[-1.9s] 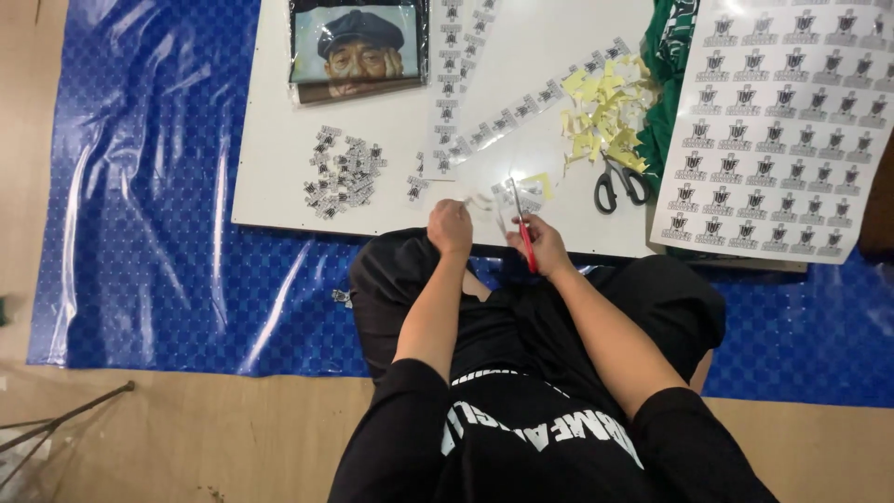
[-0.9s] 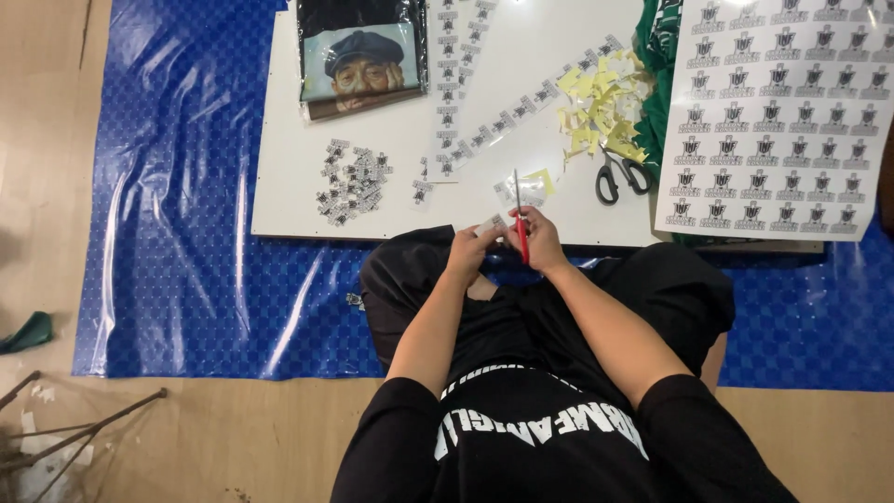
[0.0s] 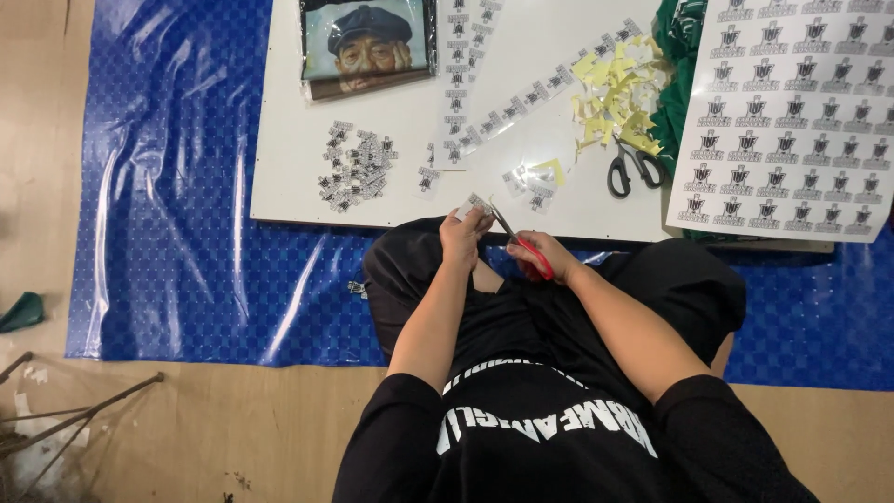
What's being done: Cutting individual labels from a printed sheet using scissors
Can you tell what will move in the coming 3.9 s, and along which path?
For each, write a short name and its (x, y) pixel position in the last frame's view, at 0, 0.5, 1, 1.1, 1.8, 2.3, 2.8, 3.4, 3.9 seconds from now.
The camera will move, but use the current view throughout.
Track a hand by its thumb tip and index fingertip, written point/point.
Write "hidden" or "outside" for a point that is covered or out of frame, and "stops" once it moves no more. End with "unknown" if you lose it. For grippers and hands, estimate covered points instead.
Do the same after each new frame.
left hand: (482, 205)/(473, 210) (490, 211)/(480, 210) (492, 212)/(481, 211) (490, 210)/(481, 210) (490, 212)/(481, 211) (494, 222)/(481, 209) stops
right hand: (503, 247)/(509, 253) (497, 245)/(498, 241) (497, 240)/(496, 242) (494, 240)/(494, 241) (496, 239)/(497, 241) (498, 242)/(498, 245) (503, 244)/(507, 251) stops

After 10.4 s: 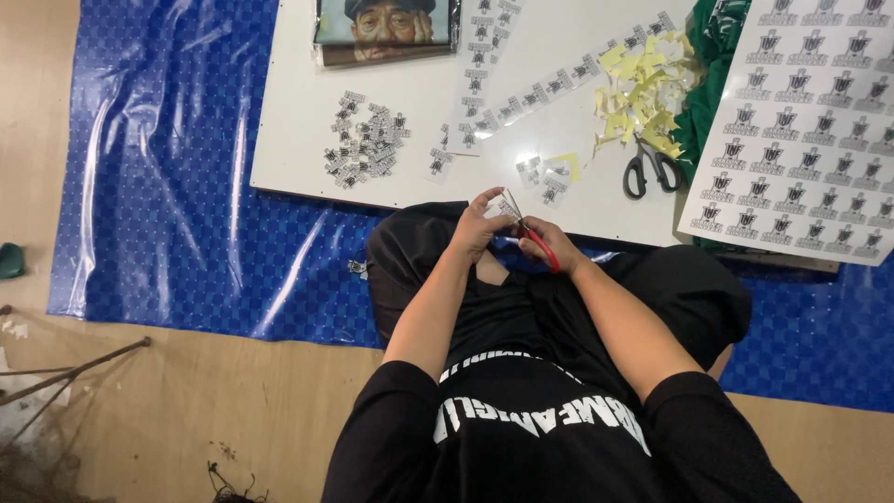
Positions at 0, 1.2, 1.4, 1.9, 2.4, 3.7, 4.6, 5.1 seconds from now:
left hand: (507, 221)/(497, 190) (507, 217)/(488, 184) (506, 216)/(486, 185) (501, 217)/(482, 183) (502, 221)/(486, 186) (509, 226)/(492, 185) (510, 225)/(485, 187) (508, 220)/(478, 184)

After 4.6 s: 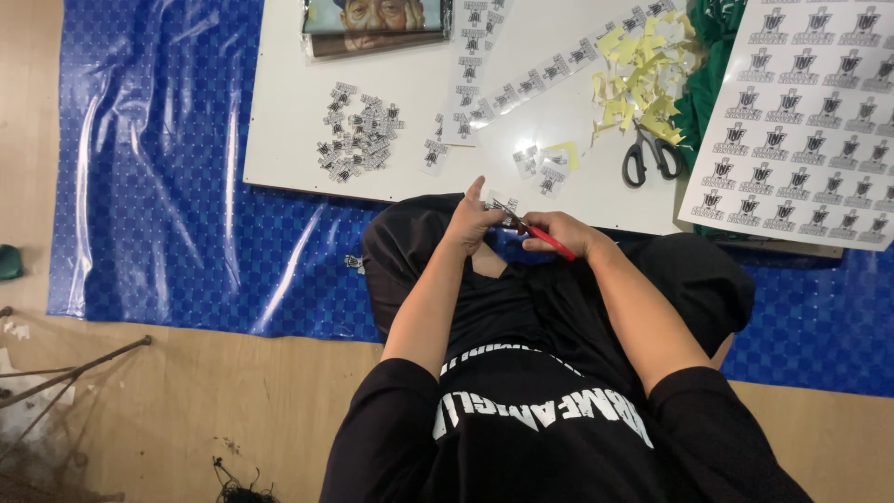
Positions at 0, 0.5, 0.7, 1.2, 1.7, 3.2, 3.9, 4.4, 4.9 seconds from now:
left hand: (507, 216)/(481, 178) (504, 212)/(474, 175) (506, 213)/(474, 173) (501, 216)/(475, 178) (504, 217)/(478, 176) (505, 214)/(499, 177) (505, 203)/(504, 198) (514, 212)/(508, 213) (513, 209)/(511, 207)
right hand: (518, 247)/(521, 235) (512, 238)/(515, 228) (514, 242)/(515, 229) (514, 243)/(517, 231) (513, 244)/(514, 229) (518, 235)/(519, 237) (515, 228)/(513, 221) (511, 231)/(515, 218) (515, 236)/(516, 226)

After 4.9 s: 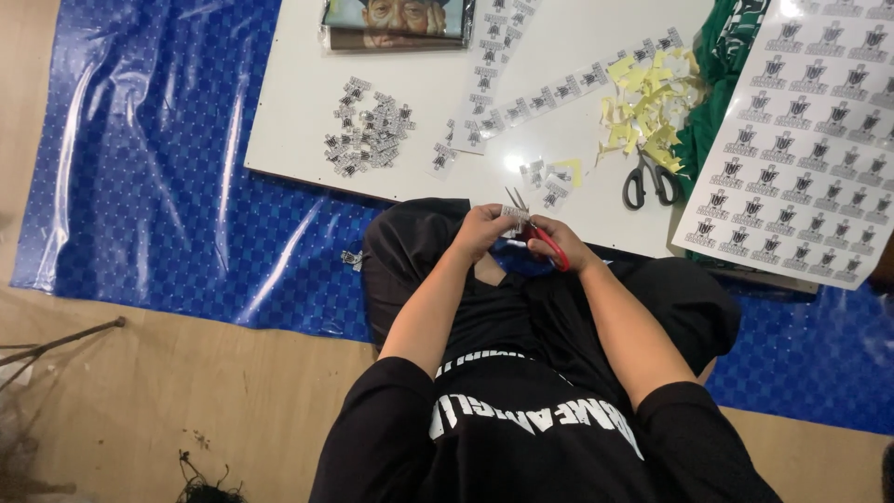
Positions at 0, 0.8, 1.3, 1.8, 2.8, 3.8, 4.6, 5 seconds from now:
small printed label: (514, 219) (512, 216) (514, 217) (513, 216) (515, 217) (503, 202) (495, 198) (494, 198)
left hand: (520, 220)/(517, 218) (511, 217)/(509, 224) (513, 216)/(514, 220) (516, 216)/(516, 221) (523, 216)/(522, 221) (517, 209)/(513, 208) (506, 201)/(503, 202) (507, 200)/(504, 203)

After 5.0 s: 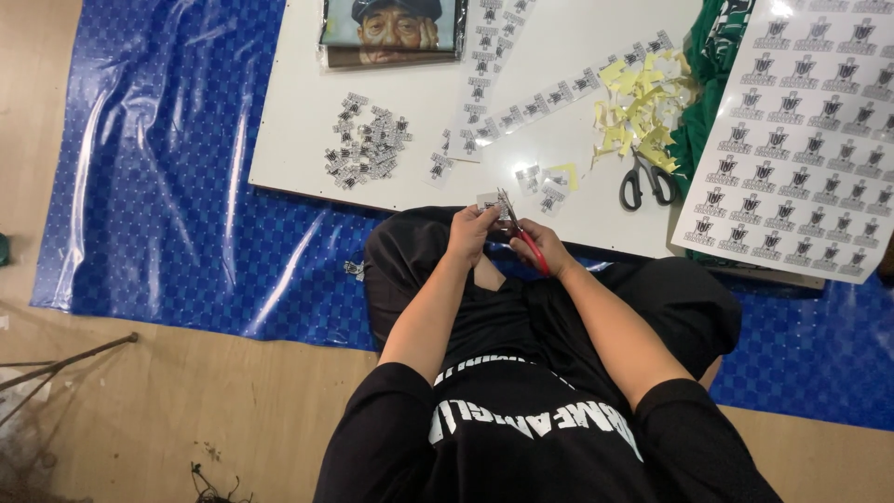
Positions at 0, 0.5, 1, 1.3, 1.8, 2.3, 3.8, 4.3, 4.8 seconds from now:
small printed label: (490, 205) (492, 206) (494, 207) (497, 209) (499, 211) (501, 213) stops

